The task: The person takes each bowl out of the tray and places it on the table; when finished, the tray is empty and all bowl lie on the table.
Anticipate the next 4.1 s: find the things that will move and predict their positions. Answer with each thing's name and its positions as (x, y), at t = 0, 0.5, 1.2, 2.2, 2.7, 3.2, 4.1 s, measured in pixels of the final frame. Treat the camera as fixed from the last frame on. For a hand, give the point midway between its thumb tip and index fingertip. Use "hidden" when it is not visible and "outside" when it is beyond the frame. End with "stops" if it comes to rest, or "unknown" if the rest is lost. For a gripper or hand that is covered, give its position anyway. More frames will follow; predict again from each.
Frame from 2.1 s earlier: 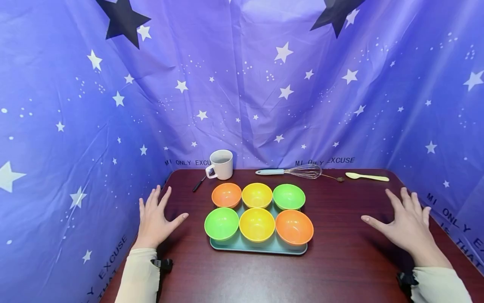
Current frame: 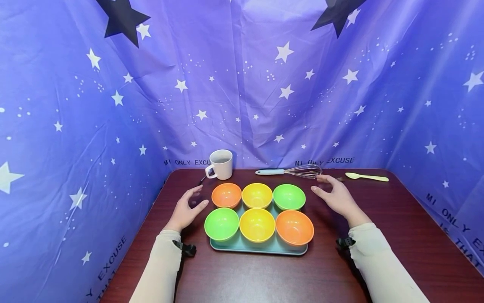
green plastic bowl: (289, 198) (289, 198) (289, 198) (289, 197) (290, 194) (294, 188) (307, 186)
left hand: (207, 195) (212, 195) (217, 198) stops
right hand: (319, 183) (310, 187) (306, 191) (305, 192) (308, 190) (312, 184) (325, 183)

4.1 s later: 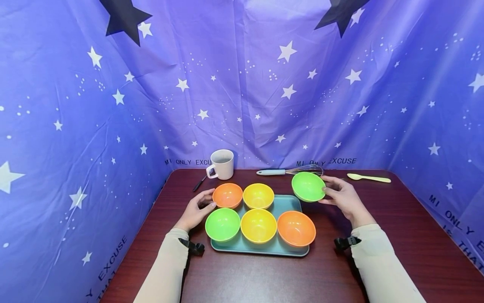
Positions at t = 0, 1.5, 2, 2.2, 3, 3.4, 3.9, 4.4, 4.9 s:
green plastic bowl: (309, 187) (315, 200) (315, 200) (316, 200) (311, 202) stops
right hand: (327, 184) (332, 194) (332, 195) (332, 195) (337, 185) (336, 181) (321, 172) (301, 166) (285, 167)

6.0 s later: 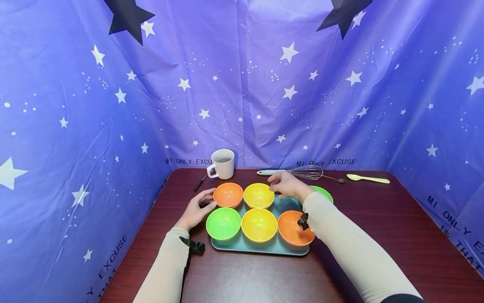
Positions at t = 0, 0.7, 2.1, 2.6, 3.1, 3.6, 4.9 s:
yellow plastic bowl: (259, 196) (259, 196) (266, 183) (275, 178) (289, 178) (306, 180) (339, 179)
right hand: (272, 186) (271, 191) (280, 176) (290, 172) (306, 173) (324, 176) (356, 178)

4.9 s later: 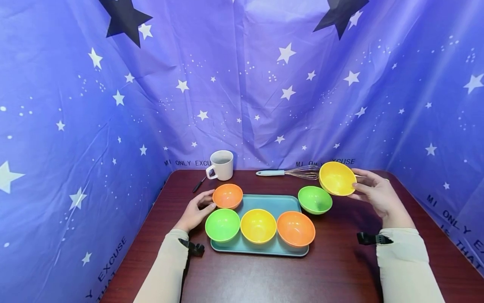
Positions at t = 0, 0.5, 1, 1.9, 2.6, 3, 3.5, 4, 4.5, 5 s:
yellow plastic bowl: (337, 179) (348, 184) (352, 189) (350, 198) (350, 201) stops
right hand: (355, 177) (365, 184) (368, 190) (366, 196) (366, 199) (368, 200) (368, 197) (375, 190) (373, 180) (350, 171)

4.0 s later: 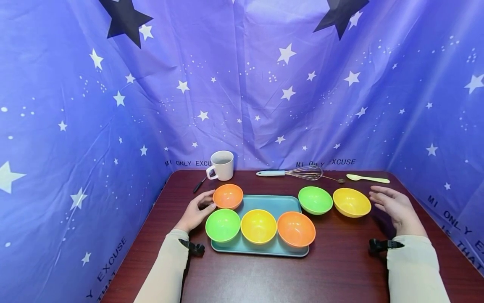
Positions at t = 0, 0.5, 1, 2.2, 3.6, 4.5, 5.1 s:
left hand: (218, 199) (217, 199) (212, 197) (211, 217) (216, 227) stops
right hand: (375, 190) (374, 181) (350, 171) (300, 163) (265, 169) (247, 180) (243, 186)

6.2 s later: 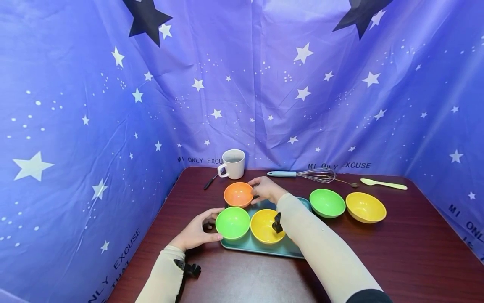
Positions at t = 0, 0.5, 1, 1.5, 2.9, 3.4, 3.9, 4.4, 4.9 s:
orange plastic bowl: (238, 194) (238, 187) (238, 178) (255, 171) (336, 180) (361, 188) (386, 189) (403, 190) (410, 195)
right hand: (253, 190) (252, 182) (252, 173) (269, 166) (356, 179) (381, 189) (409, 192) (426, 197) (432, 203)

